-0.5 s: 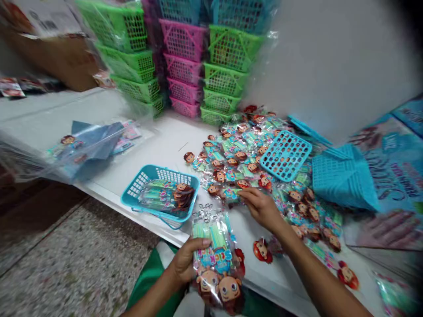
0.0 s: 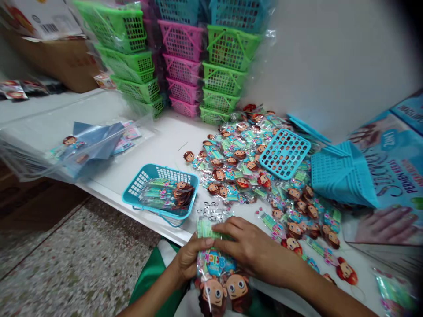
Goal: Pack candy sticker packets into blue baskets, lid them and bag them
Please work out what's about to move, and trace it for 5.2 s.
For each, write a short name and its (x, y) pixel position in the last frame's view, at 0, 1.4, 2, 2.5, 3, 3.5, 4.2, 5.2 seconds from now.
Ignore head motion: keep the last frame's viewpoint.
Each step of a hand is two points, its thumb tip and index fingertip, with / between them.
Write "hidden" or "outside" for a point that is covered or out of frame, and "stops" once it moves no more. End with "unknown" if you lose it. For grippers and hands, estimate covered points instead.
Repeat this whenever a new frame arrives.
bunch of candy sticker packets: (218, 262) (220, 262) (219, 255) (205, 189) (153, 187) (156, 188) (152, 189) (162, 191)

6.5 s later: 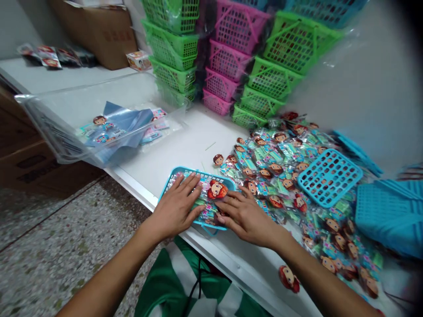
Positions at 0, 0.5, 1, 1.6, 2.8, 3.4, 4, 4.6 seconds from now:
bunch of candy sticker packets: hidden hidden hidden hidden hidden (268, 253) (243, 247) (250, 255)
left hand: (204, 208)/(206, 186) (204, 209)/(209, 187) (203, 210)/(208, 189) (204, 211)/(206, 182) (209, 207)/(215, 179) (249, 231)/(260, 244) (246, 234)/(242, 229) (251, 230)/(247, 228)
right hand: (225, 217)/(216, 207) (224, 219)/(218, 218) (226, 218)/(228, 221) (209, 198)/(203, 184) (248, 162)/(252, 159) (281, 239)/(266, 232) (265, 197)/(258, 190) (265, 204)/(263, 199)

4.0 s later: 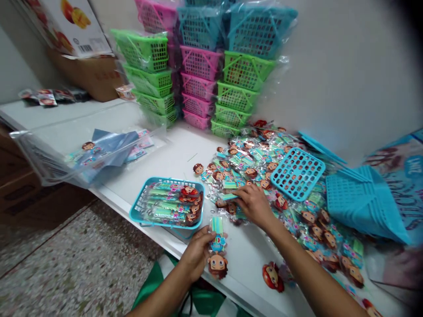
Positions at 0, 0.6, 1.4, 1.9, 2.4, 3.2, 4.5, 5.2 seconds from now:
bunch of candy sticker packets: (217, 247) (223, 255) (229, 248) (221, 258) (221, 258) (220, 258) (220, 253) (222, 261)
left hand: (219, 234)/(217, 231) (222, 230)/(222, 229) (224, 226)/(224, 214) (224, 235)/(223, 229) (225, 235)/(223, 231) (222, 233)/(224, 228) (224, 233)/(225, 229) (229, 244)/(230, 236)
right hand: (236, 198)/(231, 192) (235, 204)/(235, 199) (237, 227)/(232, 227) (237, 182)/(234, 181) (236, 214)/(230, 202) (236, 240)/(223, 228) (285, 189)/(281, 188) (237, 205)/(235, 200)

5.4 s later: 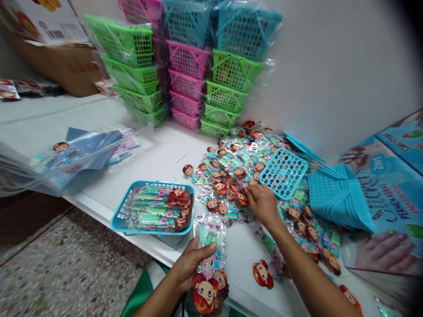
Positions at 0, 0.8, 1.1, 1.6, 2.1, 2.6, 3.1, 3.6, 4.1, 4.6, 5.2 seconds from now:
bunch of candy sticker packets: (210, 262) (217, 258) (212, 254) (214, 256) (213, 258) (221, 250) (215, 270) (217, 279) (226, 289) (225, 291) (218, 258)
left hand: (216, 244)/(218, 237) (219, 246)/(221, 229) (215, 240)/(217, 229) (209, 231)/(218, 224) (215, 244)/(217, 232) (217, 233)/(219, 220) (218, 249)/(221, 237) (218, 259)/(222, 244) (225, 291)/(241, 266) (227, 278)/(236, 261) (220, 268)/(218, 233)
right hand: (248, 188)/(247, 188) (231, 167)/(234, 164) (235, 171)/(234, 168) (230, 251)/(211, 243) (240, 167)/(241, 164) (230, 232)/(230, 228) (226, 252)/(230, 260) (235, 251)/(240, 229) (241, 244)/(226, 222) (239, 229)/(222, 221) (215, 269)/(215, 232)

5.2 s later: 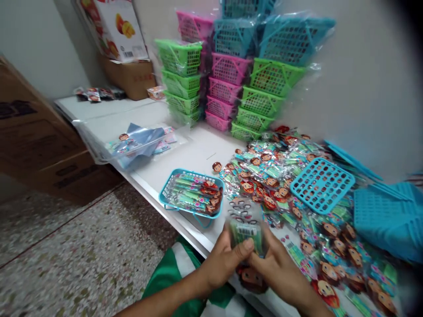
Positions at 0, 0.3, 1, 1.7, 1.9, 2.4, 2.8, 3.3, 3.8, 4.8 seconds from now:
bunch of candy sticker packets: (247, 240) (224, 221) (190, 192) (186, 195) (185, 196) (193, 196) (197, 194) (201, 196) (204, 196) (206, 196)
left hand: (250, 245)/(248, 220) (172, 193)/(163, 181) (184, 200)/(168, 186) (178, 201)/(176, 183) (181, 201)/(180, 184) (194, 197)/(197, 173) (198, 203)/(200, 178) (199, 212)/(205, 181) (198, 209)/(208, 189) (199, 199)/(209, 189)

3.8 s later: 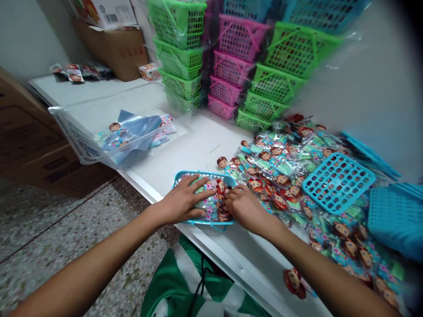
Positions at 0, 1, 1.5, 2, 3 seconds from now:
blue perforated basket lid: (338, 182) (336, 181) (326, 177) (318, 188) (293, 223)
left hand: (205, 215)/(216, 192) (206, 204)/(217, 192) stops
right hand: (228, 205)/(227, 207) (323, 174)/(360, 176) (357, 172)/(360, 168) unknown

